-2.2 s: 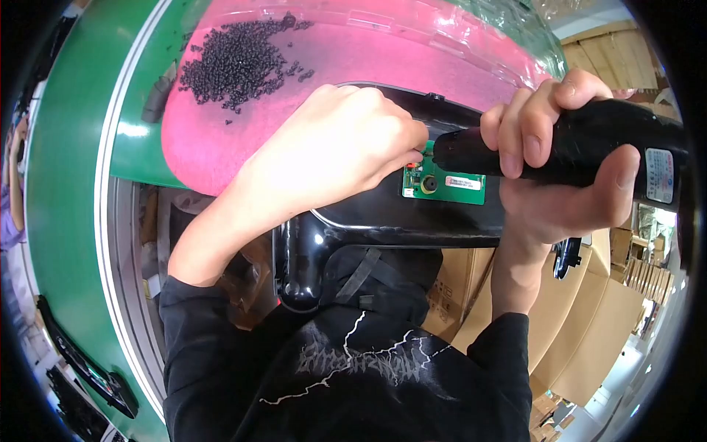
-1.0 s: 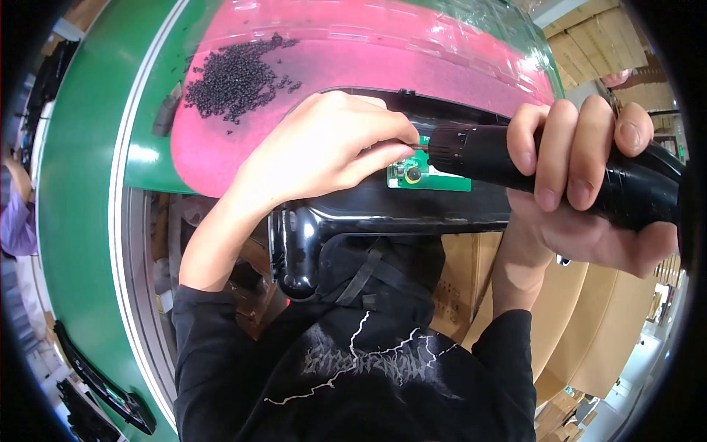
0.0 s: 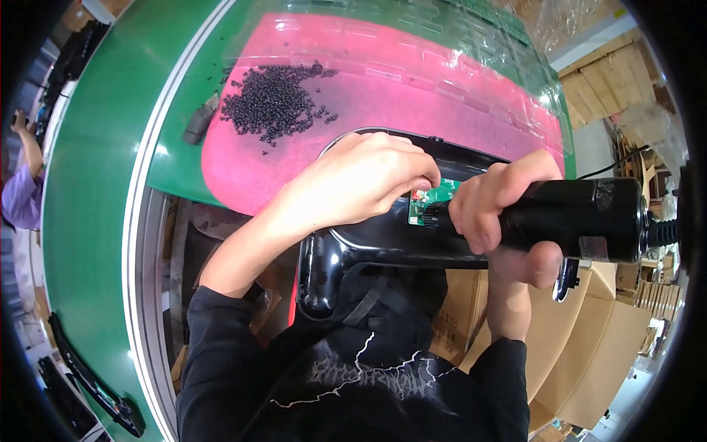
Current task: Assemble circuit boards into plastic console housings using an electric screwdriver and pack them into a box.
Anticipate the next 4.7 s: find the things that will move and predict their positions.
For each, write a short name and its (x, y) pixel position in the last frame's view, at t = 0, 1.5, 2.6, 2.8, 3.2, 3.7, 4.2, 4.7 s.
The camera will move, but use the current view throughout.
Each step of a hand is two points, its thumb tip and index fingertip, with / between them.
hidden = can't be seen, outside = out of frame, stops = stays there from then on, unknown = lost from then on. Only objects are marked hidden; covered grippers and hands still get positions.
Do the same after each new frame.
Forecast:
black electric screwdriver: (541, 218) (579, 207) (557, 171) (543, 119) (537, 121) (530, 125) stops
black plastic console housing: (425, 234) (425, 234) (425, 234) (461, 214) (381, 72) (197, 143) (68, 257) (68, 257)
green circuit board: (440, 199) (440, 199) (440, 199) (457, 199) (258, 86) (132, 184) (72, 270) (72, 270)
black plastic console housing: hidden hidden hidden hidden hidden (530, 309) (561, 303) (575, 321)
left hand: (425, 188)/(426, 177) (388, 208)/(421, 159) (288, 189)/(274, 216) (336, 272)/(347, 246) (136, 235)/(183, 197) (50, 222)/(68, 164) (100, 191)/(111, 170) (254, 119)/(275, 116)
right hand: (572, 268)/(511, 180) (617, 233)/(561, 171) (606, 133)/(580, 126) (587, 118)/(574, 116) (632, 228)/(637, 229) (490, 326)/(497, 327) (508, 311)/(506, 301) (567, 354)/(562, 357)

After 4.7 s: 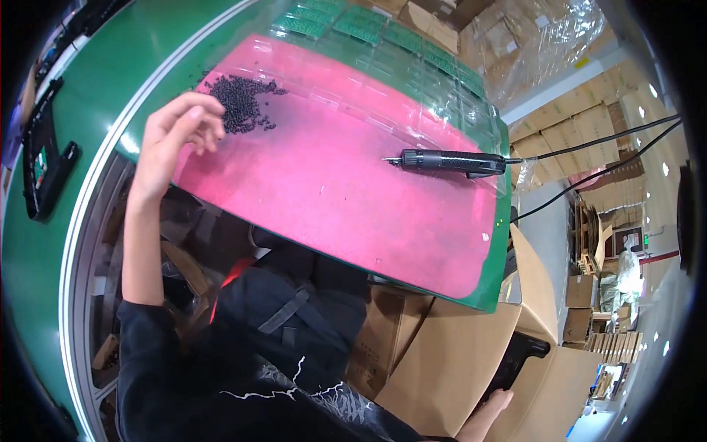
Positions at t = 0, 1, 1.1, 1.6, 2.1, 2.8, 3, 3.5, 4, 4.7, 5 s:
black plastic console housing: (514, 362) (378, 232) (365, 219) stops
green circuit board: hidden hidden hidden (301, 15) (272, 55) (354, 292) (349, 303) (370, 240) (365, 204) stops
left hand: (200, 107)/(219, 110) (259, 174)/(283, 152) (262, 177)/(281, 159) (269, 159)/(284, 154) (259, 149)/(264, 84) (296, 288)/(339, 288) (302, 296)/(346, 285) (305, 252)/(351, 194) (317, 214)/(341, 169) stops
right hand: (508, 394)/(503, 397) (405, 290)/(414, 265) (390, 211)/(392, 189) (295, 42)/(307, 25) (344, 177)/(323, 86) (378, 299)/(402, 268) (406, 300)/(411, 277) (401, 294)/(421, 235) (397, 246)/(413, 199) stops

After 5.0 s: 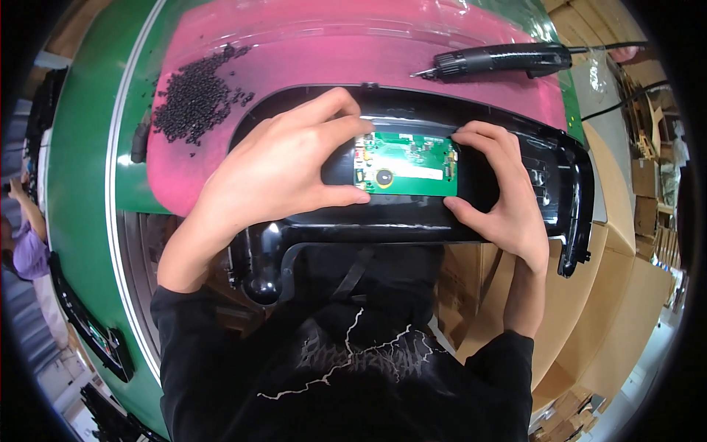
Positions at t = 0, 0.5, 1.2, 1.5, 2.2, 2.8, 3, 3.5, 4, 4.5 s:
black electric screwdriver: (500, 60) (500, 60) (557, 85) (553, 166) (559, 232) (547, 260) (553, 260) (585, 188) (573, 168) (569, 128)
left hand: (349, 191)/(363, 129) (361, 190)/(369, 121) (374, 171)/(373, 115) (378, 215)/(386, 174) (363, 146)/(360, 144) (371, 166)/(384, 163) (376, 172)/(387, 173) (371, 174)/(380, 162) (361, 169)/(369, 160) (358, 164)/(365, 157)
right hand: (459, 200)/(462, 141) (506, 84)/(524, 47) unknown

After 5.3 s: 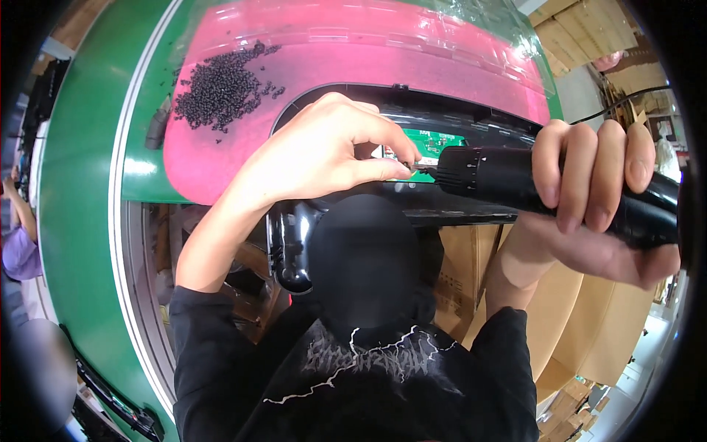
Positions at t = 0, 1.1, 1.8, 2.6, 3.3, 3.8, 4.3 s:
black electric screwdriver: (558, 186) (538, 150) (557, 178) (534, 117) (551, 154) (536, 166) (527, 162)
left hand: (393, 173)/(400, 159) (390, 155)/(387, 141) (401, 162)/(398, 146) (391, 120)/(381, 117) (397, 148)/(396, 133) (394, 117)/(394, 101) (354, 196)/(354, 179)
right hand: (660, 291)/(639, 176) (648, 277)/(581, 113) (651, 304)/(638, 177) (621, 144)/(503, 70) (666, 262)/(606, 116) (631, 238)/(534, 127) (597, 294)/(493, 133)

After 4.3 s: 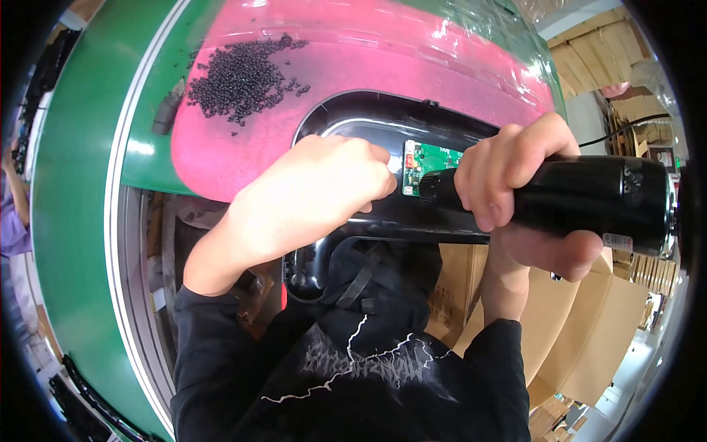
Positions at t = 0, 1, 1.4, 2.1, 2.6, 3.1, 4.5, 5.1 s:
black electric screwdriver: (552, 197) (581, 238) (601, 225) (590, 184) (588, 155) (556, 98) (547, 100) (547, 100)
black plastic console housing: (431, 199) (431, 199) (431, 199) (431, 199) (431, 199) (465, 176) (411, 125) (283, 17)
green circuit board: (435, 166) (435, 166) (435, 166) (435, 166) (435, 166) (455, 163) (341, 109) (188, 36)
left hand: (370, 204)/(372, 187) (429, 173)/(430, 160) (405, 204)/(441, 143) (383, 187)/(422, 136) (385, 186)/(414, 138) (404, 180)/(426, 136) (236, 139)/(206, 146) (84, 290)/(104, 203)
right hand: (599, 313)/(524, 165) (637, 351)/(651, 270) (640, 310)/(619, 204) (636, 246)/(569, 149) (629, 194)/(549, 133) (598, 125)/(586, 112) (483, 288)/(500, 279) (503, 318)/(517, 304)

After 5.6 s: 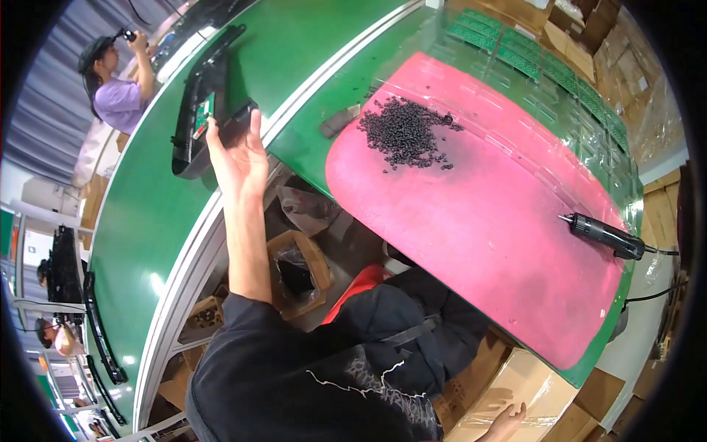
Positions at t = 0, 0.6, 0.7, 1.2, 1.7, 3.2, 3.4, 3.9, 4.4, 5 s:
small dark taped cutter blade: (339, 122) (323, 112) (361, 148) (477, 299) (475, 317) (461, 360) (453, 379) (455, 381) (458, 382) (427, 437)
left hand: (209, 122)/(230, 108) (330, 129)/(320, 101) (363, 160)/(366, 130) (468, 320)/(493, 284) (475, 330)/(496, 308) (471, 360)/(472, 359) (470, 377)/(465, 369) (467, 362)/(482, 362) (466, 368)/(481, 368) (483, 371)/(490, 371)
right hand: (514, 405)/(523, 403) (493, 374)/(498, 368) (488, 374)/(494, 368) (484, 310)/(510, 300) (512, 336)/(520, 334) (463, 374)/(466, 363) (460, 384)/(460, 373) (463, 387)/(458, 378) (464, 389)/(460, 382) (436, 441)/(428, 438)

